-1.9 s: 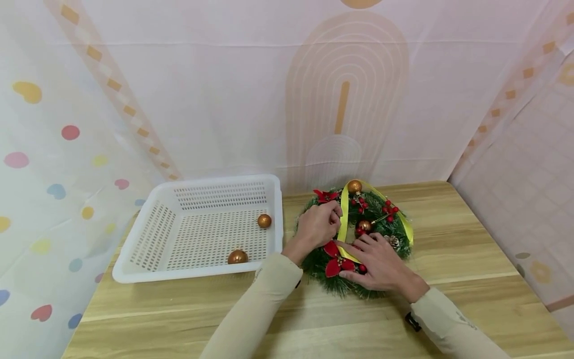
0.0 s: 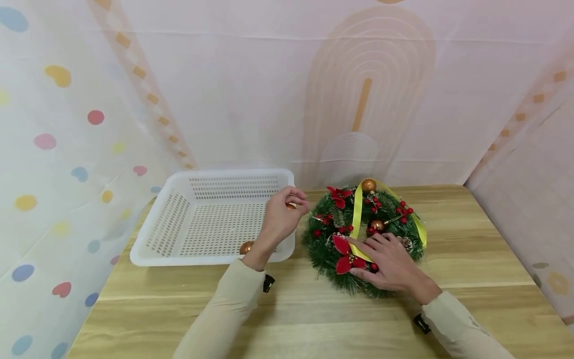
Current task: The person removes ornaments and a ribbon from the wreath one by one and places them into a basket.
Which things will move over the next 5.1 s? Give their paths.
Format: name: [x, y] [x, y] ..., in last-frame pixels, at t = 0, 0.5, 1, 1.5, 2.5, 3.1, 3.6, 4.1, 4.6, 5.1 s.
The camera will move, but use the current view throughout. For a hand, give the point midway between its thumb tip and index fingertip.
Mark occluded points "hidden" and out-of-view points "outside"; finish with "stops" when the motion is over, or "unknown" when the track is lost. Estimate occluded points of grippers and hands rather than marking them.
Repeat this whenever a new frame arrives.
matte gold ball ornament: [291, 204] [257, 209] [231, 220] [229, 222] [236, 221] [204, 205] stops
left hand: [296, 203] [264, 203] [240, 213] [239, 214] [244, 215] [271, 211] [284, 214] [281, 209] stops
right hand: [334, 254] [333, 254] [334, 254] [334, 253] [334, 253] [334, 253] [334, 255] [335, 251] [320, 223] [312, 219]

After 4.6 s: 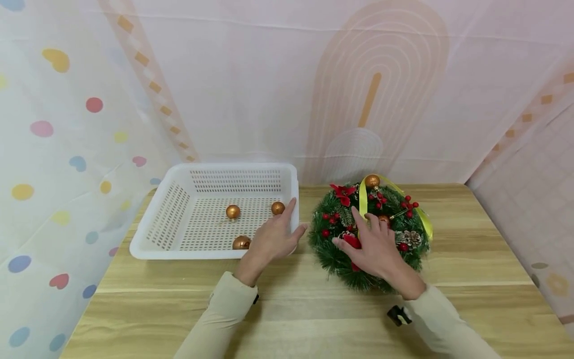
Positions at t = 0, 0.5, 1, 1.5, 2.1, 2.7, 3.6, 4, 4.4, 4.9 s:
green Christmas wreath: [370, 235] [370, 235] [370, 235] [368, 236] [370, 235] [370, 234] [367, 233] [364, 232] [359, 232] [358, 232]
right hand: [330, 223] [320, 219] [320, 226] [327, 246] [333, 245] [312, 215] [309, 223] [309, 231] [314, 248] [307, 231]

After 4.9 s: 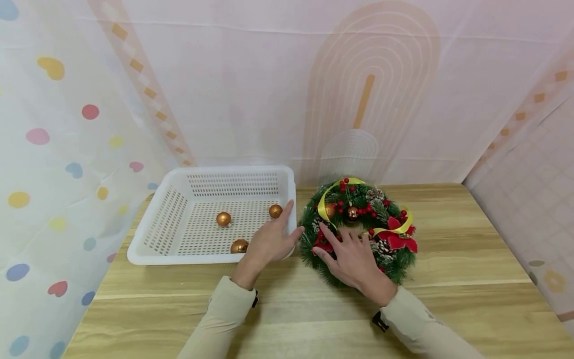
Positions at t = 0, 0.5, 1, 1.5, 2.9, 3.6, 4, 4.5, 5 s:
matte gold ball ornament: [328, 211] [328, 211] [328, 211] [331, 216] [326, 209] [327, 204] [326, 205] [326, 203] [328, 197]
left hand: [285, 213] [284, 213] [303, 209] [325, 207] [317, 202] [317, 198] [320, 204] [320, 203] [321, 196]
right hand: [305, 237] [307, 241] [307, 246] [310, 249] stops

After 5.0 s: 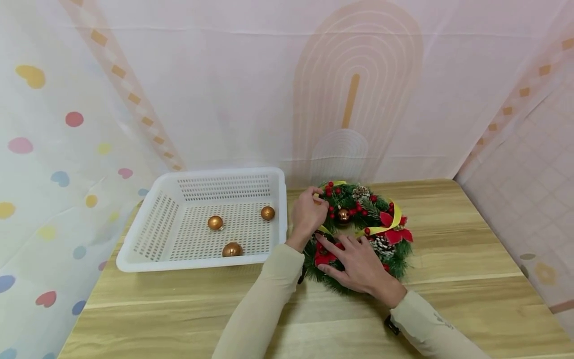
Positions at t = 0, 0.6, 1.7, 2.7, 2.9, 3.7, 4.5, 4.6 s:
matte gold ball ornament: [315, 197] hidden [276, 202] [237, 220] [237, 220] [239, 220] [245, 235] [245, 236]
left hand: [313, 197] [320, 195] [279, 191] [241, 208] [242, 209] [243, 209] [267, 205] [271, 206]

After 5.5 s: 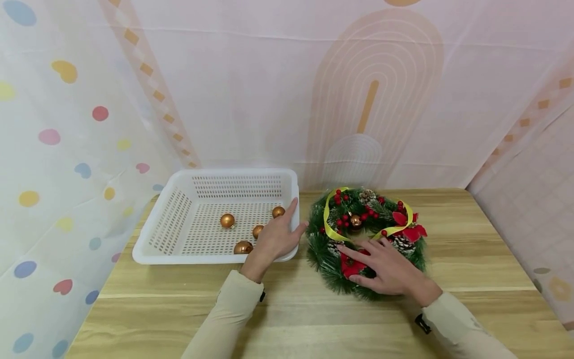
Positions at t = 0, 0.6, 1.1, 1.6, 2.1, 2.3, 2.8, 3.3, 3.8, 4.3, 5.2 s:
left hand: [289, 209] [288, 210] [289, 210] [288, 210] [289, 210] [289, 210] [288, 210] [289, 209] [328, 210] [331, 219] [325, 211]
right hand: [330, 261] [331, 237] [318, 234] [318, 236] [320, 249] [322, 252] [329, 263] [335, 268] stops

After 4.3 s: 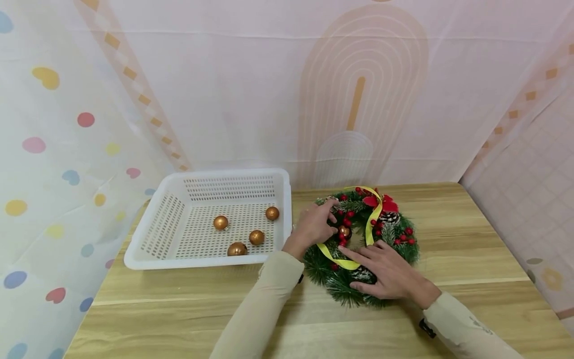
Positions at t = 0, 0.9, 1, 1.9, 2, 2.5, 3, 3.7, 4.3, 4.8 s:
shiny copper ball ornament: [343, 232] [338, 217] [337, 214] [336, 209] [335, 208] [331, 206] [332, 207] [328, 207] [309, 213] [305, 212]
left hand: [326, 216] [319, 208] [316, 205] [313, 205] [313, 204] [312, 207] [317, 201] [320, 208] [304, 215] [302, 210]

